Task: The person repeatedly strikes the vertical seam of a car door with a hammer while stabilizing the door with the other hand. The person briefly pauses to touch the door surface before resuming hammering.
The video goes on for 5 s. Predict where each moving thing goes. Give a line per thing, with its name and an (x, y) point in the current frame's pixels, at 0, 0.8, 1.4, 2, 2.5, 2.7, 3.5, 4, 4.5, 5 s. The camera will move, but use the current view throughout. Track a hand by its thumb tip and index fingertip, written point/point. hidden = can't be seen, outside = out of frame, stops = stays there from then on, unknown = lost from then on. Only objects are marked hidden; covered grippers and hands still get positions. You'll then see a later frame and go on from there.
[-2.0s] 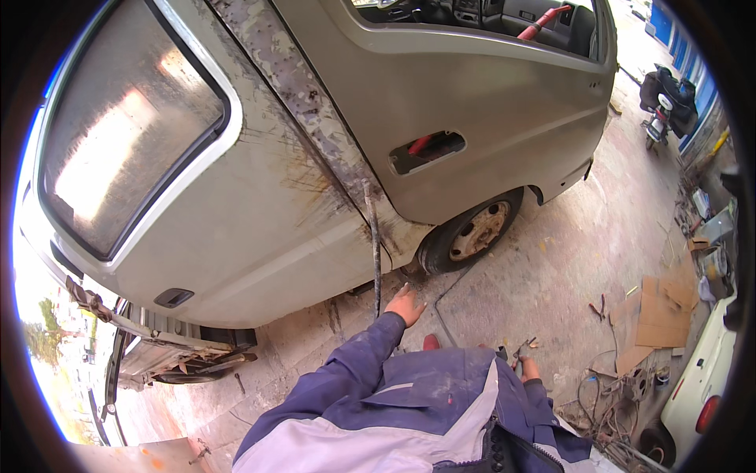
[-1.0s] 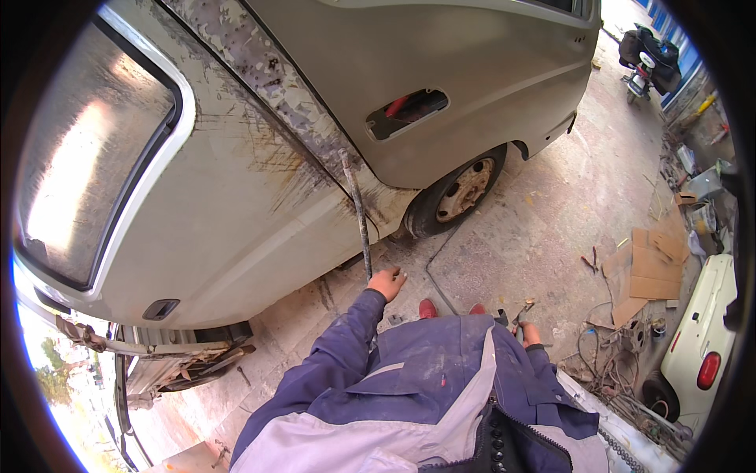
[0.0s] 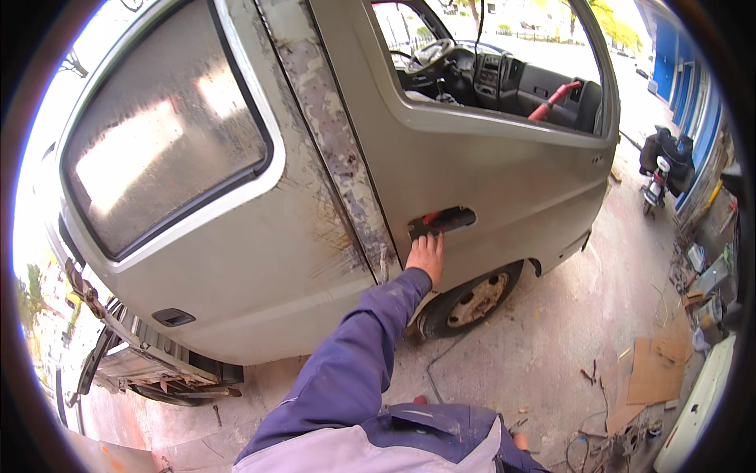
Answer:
claw hammer with gray metal handle: (517, 428) (551, 397) (562, 401) (439, 172) (373, 129) (367, 130) (395, 140) (383, 139) (405, 131) (378, 138)
gray-green truck front door: (496, 166) (518, 184) (560, 191) (579, 113) stops
left hand: (437, 267)/(438, 233) (463, 310)/(467, 280) (509, 314)/(491, 252) (441, 327)/(453, 311) (400, 268)/(391, 250) (400, 247)/(392, 247) (340, 219)/(334, 199) (306, 137)/(275, 118) (301, 140)/(273, 120) (299, 141)/(272, 121)
right hand: (510, 426)/(505, 429) (550, 399)/(548, 393) (514, 447)/(486, 425) (445, 229)/(416, 238) (375, 149)/(362, 161) (377, 160)/(361, 165) (405, 165)/(399, 183) (395, 151)/(389, 177) (401, 154)/(392, 177) (393, 161)/(387, 186)

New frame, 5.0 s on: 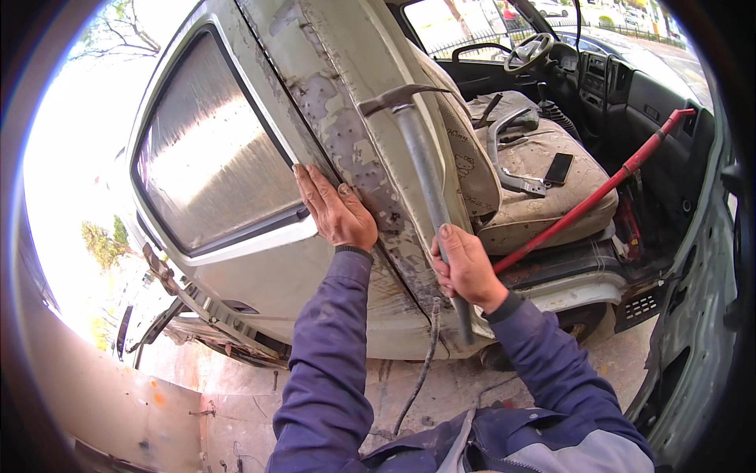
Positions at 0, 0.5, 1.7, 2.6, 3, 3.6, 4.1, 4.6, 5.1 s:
claw hammer with gray metal handle: (431, 189) (446, 183) (477, 175) (479, 163) (420, 173) (474, 149) (411, 165) (432, 148) (471, 128)
right hand: (446, 222)/(438, 250) (460, 213)/(446, 240) (480, 206)/(458, 230) (468, 199)/(448, 225) (448, 195)/(433, 225) (474, 172)/(448, 201) (442, 178)/(429, 212) (444, 168)/(428, 202) (466, 145)/(439, 178)

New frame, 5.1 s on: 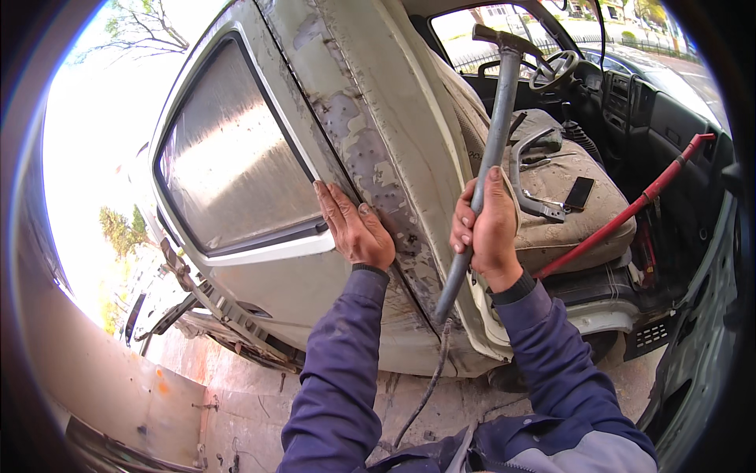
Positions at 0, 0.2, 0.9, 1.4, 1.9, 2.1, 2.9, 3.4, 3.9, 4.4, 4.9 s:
claw hammer with gray metal handle: (493, 154) (441, 160) (368, 195) (422, 151) (460, 142) (420, 157) (422, 149) (440, 129) (473, 123) (414, 136) (397, 131)
right hand: (486, 171)/(459, 203) (457, 179)/(443, 216) (402, 217)/(406, 247) (436, 165)/(424, 199) (465, 158)/(443, 190) (449, 171)/(436, 205) (434, 166)/(426, 202) (446, 145)/(431, 181) (459, 135)/(437, 169) (435, 134)/(421, 173) (415, 143)/(407, 181)

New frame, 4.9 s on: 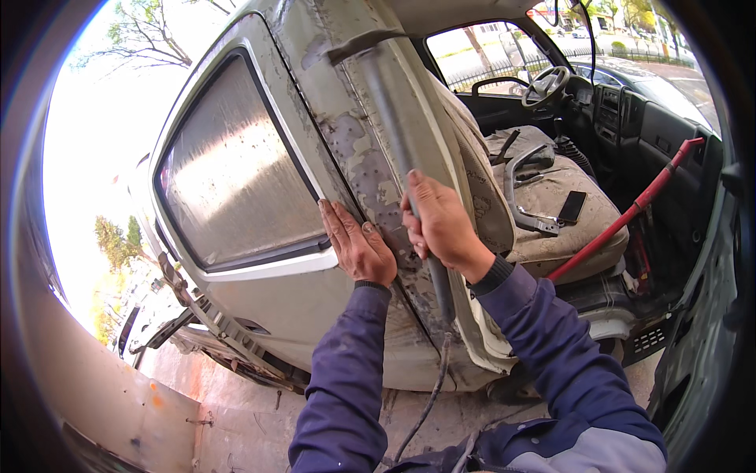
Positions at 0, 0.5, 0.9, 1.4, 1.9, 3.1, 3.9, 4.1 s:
claw hammer with gray metal handle: (400, 151) (461, 126) (461, 122) (419, 153) (461, 156) (495, 193) (485, 200) (447, 213)
right hand: (418, 163)/(409, 199) (463, 136)/(440, 169) (455, 137)/(433, 171) (428, 159)/(419, 195) (460, 173)/(444, 207) (495, 212)/(469, 237) (484, 222)/(458, 248) (468, 218)/(450, 248)

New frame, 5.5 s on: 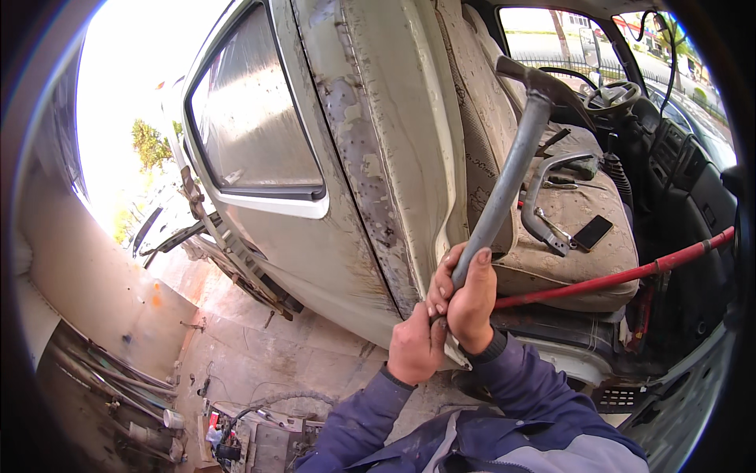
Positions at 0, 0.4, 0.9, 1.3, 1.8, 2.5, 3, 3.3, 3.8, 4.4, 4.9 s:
claw hammer with gray metal handle: (508, 183) (511, 188) (420, 198) (410, 199) (417, 188) (408, 179) (427, 162) (389, 175) (438, 155) (415, 161) (424, 164)
left hand: (441, 316)/(435, 307) (434, 313)/(430, 304) (426, 312)/(418, 305) (423, 311)/(416, 304) (425, 306)/(418, 298) (423, 294)/(416, 287) (426, 288)/(419, 281) (416, 286)/(410, 275) (430, 283)/(421, 276) (429, 272)/(420, 267) (435, 285)/(429, 268)
right hand: (476, 246)/(442, 262) (479, 244)/(443, 261) (431, 247)/(413, 272) (416, 249)/(402, 276) (428, 235)/(409, 265) (415, 221)/(399, 252) (431, 204)/(412, 236) (406, 216)/(395, 248) (440, 197)/(417, 228) (420, 201)/(405, 233) (425, 206)/(415, 236)

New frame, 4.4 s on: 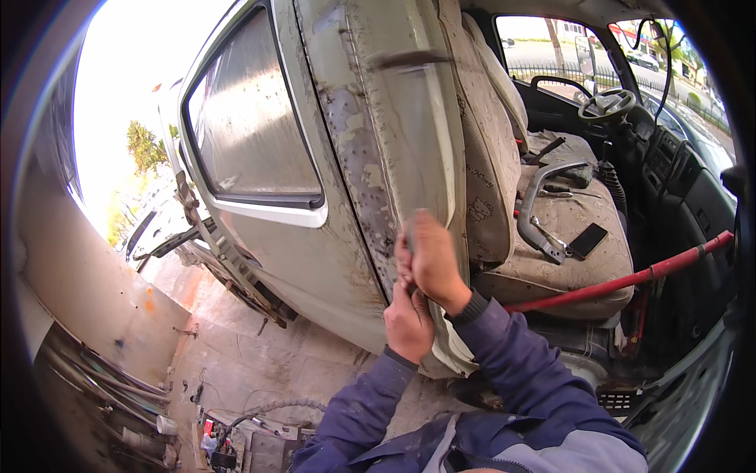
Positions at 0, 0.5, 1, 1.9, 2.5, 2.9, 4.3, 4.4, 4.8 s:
claw hammer with gray metal handle: (416, 171) (424, 174) (454, 106) (437, 82) (445, 84) (438, 103) (432, 137) (448, 120) (441, 81)
left hand: (429, 282)/(419, 277) (434, 295)/(428, 278) (423, 224)/(382, 183) (425, 212)/(378, 170) (423, 211)/(376, 170) unknown
right hand: (421, 212)/(405, 243) (426, 216)/(414, 247) (447, 133)/(462, 151) (443, 120)/(475, 125) (455, 137)/(484, 138) (457, 146)/(484, 147) (450, 179)/(473, 183) (453, 156)/(477, 172) (438, 80)/(439, 117)

